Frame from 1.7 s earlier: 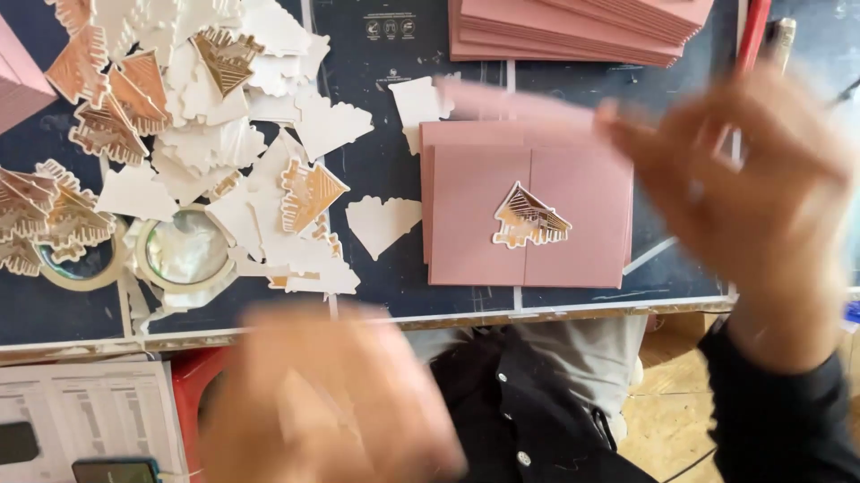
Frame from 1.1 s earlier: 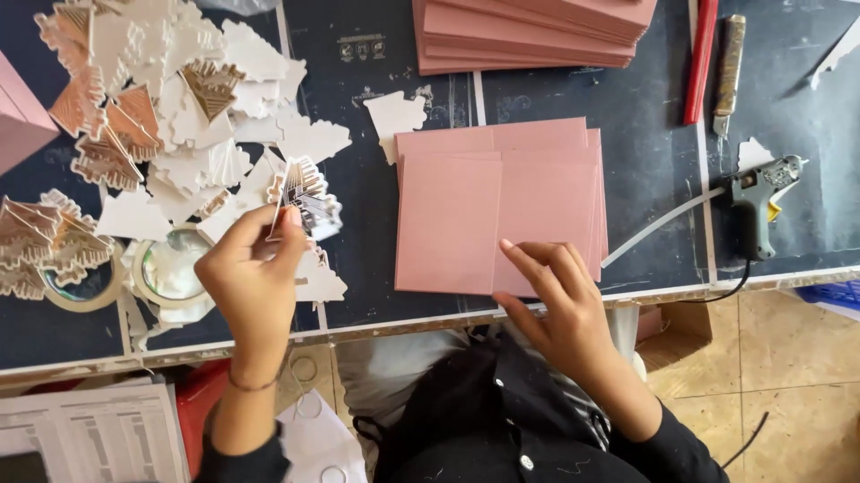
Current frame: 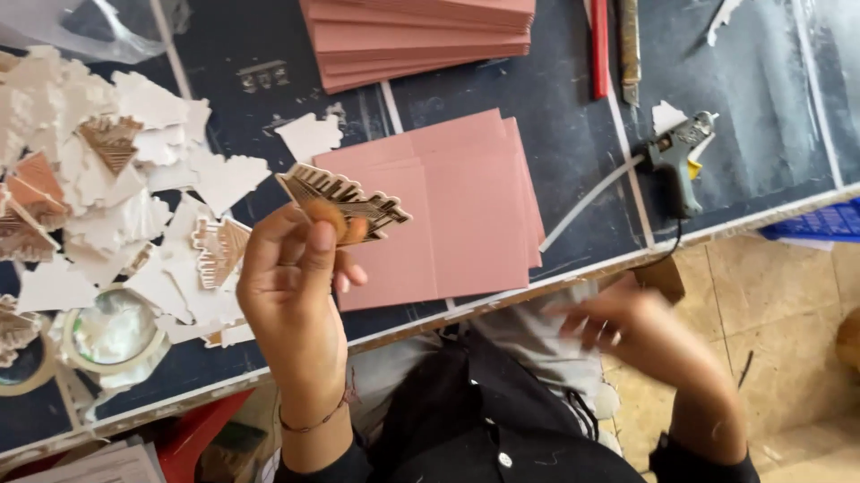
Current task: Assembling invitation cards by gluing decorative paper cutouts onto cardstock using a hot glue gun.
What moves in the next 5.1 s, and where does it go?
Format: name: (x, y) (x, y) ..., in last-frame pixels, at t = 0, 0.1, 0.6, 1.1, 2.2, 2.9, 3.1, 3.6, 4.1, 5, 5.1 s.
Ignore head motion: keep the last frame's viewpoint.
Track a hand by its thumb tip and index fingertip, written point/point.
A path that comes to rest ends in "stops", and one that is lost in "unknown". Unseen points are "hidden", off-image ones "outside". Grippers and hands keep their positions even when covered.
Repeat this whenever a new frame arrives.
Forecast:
hot glue gun: (672, 154) (672, 154) (681, 143) (545, 273) outside (554, 261) (549, 267) (546, 267) (549, 271) (660, 172) (660, 172)
gold and white house cutout: (344, 205) (362, 216) (400, 262) (417, 246) (675, 134) (460, 238) (454, 234) (441, 232) (439, 220) (425, 236) (430, 220)
gold and white house cutout: (666, 118) (666, 118) (666, 118) hidden (699, 144) (701, 136) stops
left hand: (325, 231)/(315, 222) (341, 242)/(352, 225) (396, 266)/(373, 252) (409, 266)/(398, 260) (653, 136)/(641, 145) (452, 260)/(450, 247) (442, 255)/(441, 242) (428, 252)/(425, 241) (415, 239)/(413, 229) (420, 239)/(372, 222) (409, 243)/(381, 235)
right hand: (580, 339)/(547, 317) (647, 238)/(643, 224) (669, 172)/(697, 159) (525, 295)/(525, 270) outside/(830, 235) (525, 271)/(543, 271) (519, 277)/(544, 277) (516, 284)/(545, 279) (528, 284)/(557, 280) (446, 236)/(453, 231) (465, 226)/(474, 225)

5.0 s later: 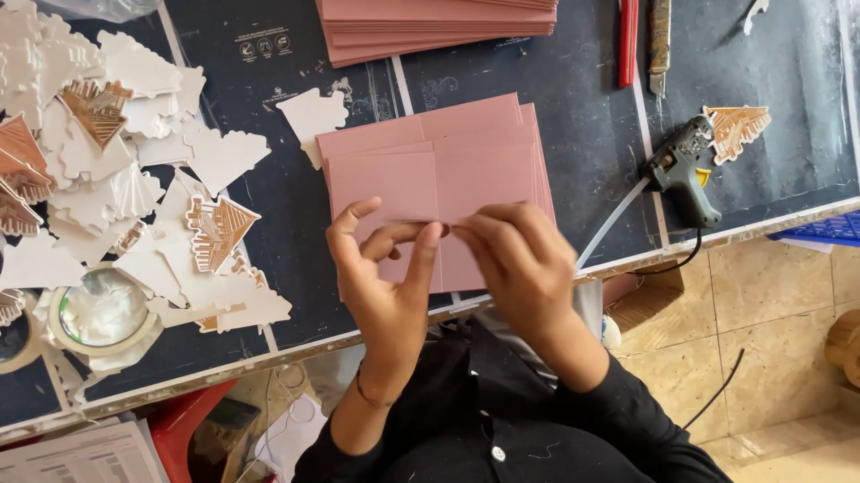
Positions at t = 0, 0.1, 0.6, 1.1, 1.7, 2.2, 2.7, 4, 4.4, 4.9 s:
stack of decorated pink cards: (434, 193) (434, 193) (434, 193) (434, 193) (434, 193) (434, 193) (434, 193) (469, 256) (456, 213) (435, 234)
pink folded card: (437, 215) (437, 215) (437, 215) (437, 215) (437, 215) (437, 215) (437, 215) (473, 235) (460, 211) (437, 230)
gold and white house cutout: (441, 227) (445, 209) (447, 224) (438, 224) (438, 219) (437, 219) (445, 214) hidden (455, 215) (439, 230)
left hand: (433, 228)/(382, 208) (420, 231)/(390, 222) (425, 246)/(408, 255) (417, 243)/(401, 259) (417, 240)/(401, 256) (420, 241)/(402, 257) (456, 219)/(374, 110) (358, 303)/(340, 255) (137, 131)/(76, 95) outside
right hand: (460, 226)/(467, 221) (480, 216)/(490, 216) (479, 241)/(493, 230) (471, 238)/(482, 227) (469, 237)/(483, 228) (470, 236)/(483, 228) (508, 210)/(538, 186) (536, 238)/(545, 210) (530, 188)/(547, 167) (519, 212)/(544, 160)

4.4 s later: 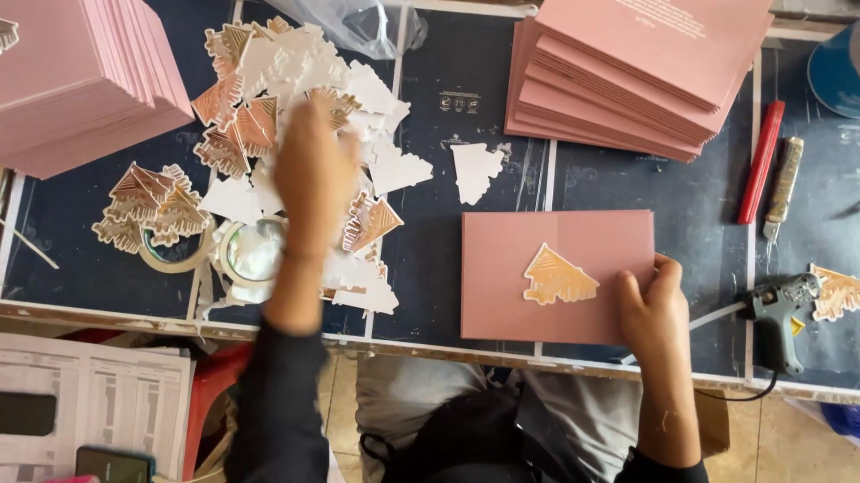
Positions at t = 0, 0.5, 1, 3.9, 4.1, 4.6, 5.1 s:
hot glue gun: (777, 311) (777, 311) (777, 311) (777, 311) (777, 311) (777, 311) outside
stack of decorated pink cards: (558, 276) (542, 284) stops
pink folded card: (558, 276) (538, 284) (538, 284) (538, 284) hidden hidden hidden
pink folded card: hidden hidden hidden (661, 112) (568, 282) (544, 273) (544, 273)
gold and white house cutout: (556, 278) (541, 285) (541, 285) (541, 285) hidden hidden hidden
gold and white house cutout: (837, 293) (837, 293) (837, 293) (837, 293) (837, 293) (837, 293) outside
bunch of gold house cutouts: (255, 43) (274, 51) (358, 197) (384, 224) stops
gold and white house cutout: hidden hidden hidden (399, 266) (392, 263) (495, 276) (552, 279)
left hand: (344, 132)/(320, 96) (251, 68)/(241, 80) (354, 179)/(358, 190) (373, 280)/(385, 289) (370, 286)/(375, 301) (471, 297)/(467, 288) (527, 300)/(520, 300)
right hand: (631, 277)/(647, 265) (618, 294)/(653, 258) (760, 347)/(773, 329) (737, 109)/(711, 110) (595, 314)/(600, 301) (745, 330)/(825, 344) outside

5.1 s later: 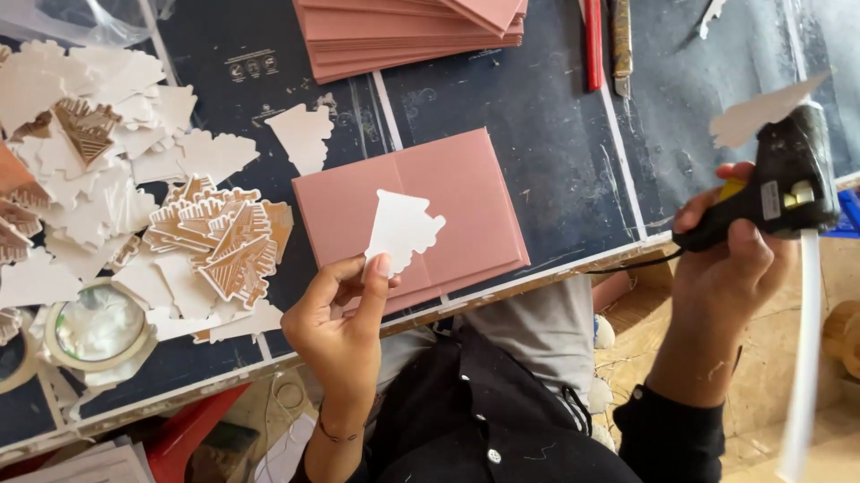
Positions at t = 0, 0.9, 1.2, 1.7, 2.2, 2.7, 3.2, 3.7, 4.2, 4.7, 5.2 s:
hot glue gun: (782, 181) (838, 224) (677, 235) (539, 249) (534, 274) (527, 261) (667, 148) (660, 151) stops
gold and white house cutout: (763, 111) (727, 53) (717, 36) stops
gold and white house cutout: (402, 228) (520, 151) (570, 119) (444, 222) (427, 212) (423, 217) (386, 206) (392, 209) (420, 224) (412, 223) (411, 221)
right hand: (742, 220)/(743, 176) (821, 237)/(774, 223) (661, 242)/(641, 231) (517, 264)/(535, 262) (511, 285)/(542, 283) (507, 267)/(540, 276) (663, 189)/(688, 150) (399, 262)/(403, 241) (459, 233)/(461, 220) (443, 224)/(447, 211) (444, 220)/(446, 214)

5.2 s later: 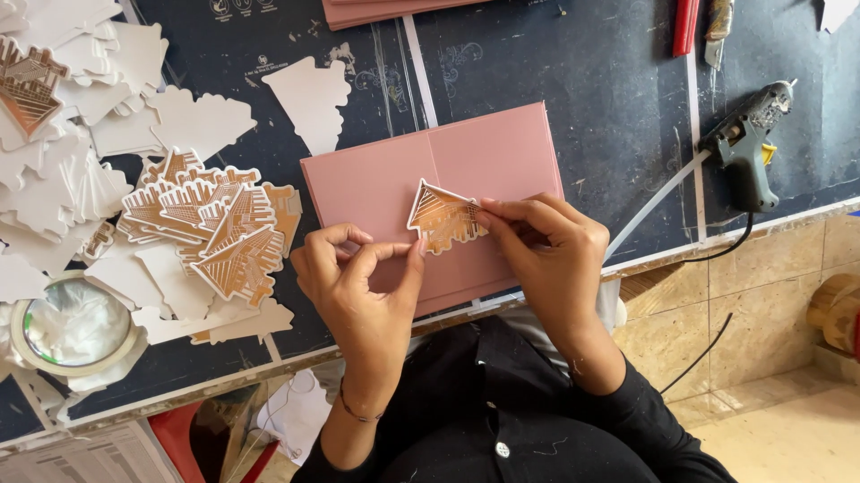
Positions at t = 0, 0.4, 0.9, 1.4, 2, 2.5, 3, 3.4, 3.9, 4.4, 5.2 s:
hot glue gun: (746, 138) (746, 138) (746, 138) (746, 138) (735, 140) (733, 139) (830, 181) (769, 220) (658, 276) (568, 322) (536, 318)
pink folded card: hidden hidden hidden outside outside outside (493, 125) (456, 204) stops
gold and white house cutout: hidden hidden hidden hidden hidden hidden hidden (242, 257) (248, 290) (254, 239) (420, 266)
left hand: (420, 239)/(410, 249) (423, 237)/(403, 258) (563, 219)/(547, 85) outside outside (564, 48)/outside (489, 233)/(515, 223) (288, 264)/(203, 250) (268, 310)/(235, 294) (266, 256)/(221, 268) (401, 303)/(398, 289)
right hand: (480, 213)/(484, 207) (478, 212)/(486, 212) (666, 173)/(689, 152) (697, 189)/(761, 143) (707, 175)/(751, 141) (714, 169)/(757, 130) (784, 205)/(786, 181) (733, 239)/(730, 194) (639, 304)/(612, 254) (545, 337)/(533, 288) (510, 329)/(522, 303)

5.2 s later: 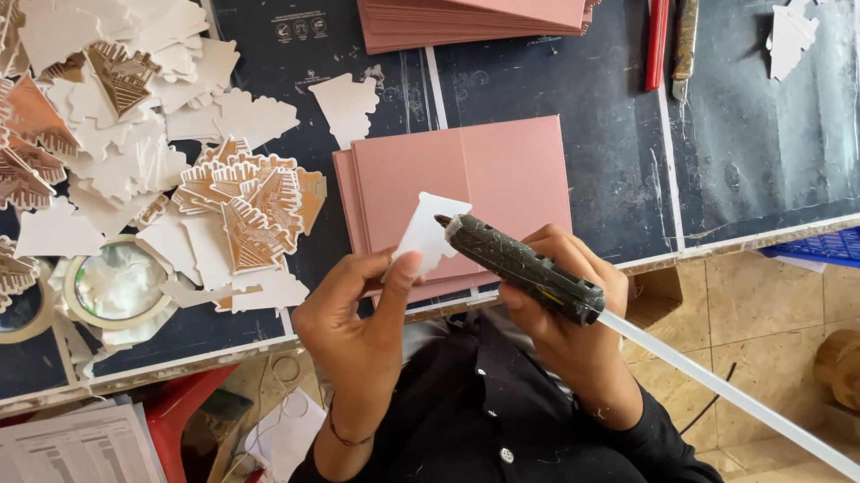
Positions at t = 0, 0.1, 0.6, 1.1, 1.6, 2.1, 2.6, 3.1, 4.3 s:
hot glue gun: (524, 268) (529, 266) (524, 287) (539, 260) (679, 180) (710, 162) stops
gold and white house cutout: (430, 232) (436, 234) (426, 221) (432, 229) (431, 199) (438, 198) (476, 201) (467, 211) (462, 210)
left hand: (412, 260)/(410, 254) (419, 262)/(415, 255) (402, 251)/(399, 252) (413, 256)/(409, 255) (404, 229)/(404, 214) (430, 227)/(423, 233) (436, 217)/(424, 217) (440, 224)/(428, 237) (439, 231)/(421, 239)
right hand: (503, 282)/(515, 273) (506, 280)/(519, 272) (501, 296)/(533, 297) (514, 265)/(549, 282) (678, 223)/(692, 187) (506, 239)/(526, 209) (509, 208)/(516, 189) (497, 213)/(507, 197) (491, 212)/(500, 204)

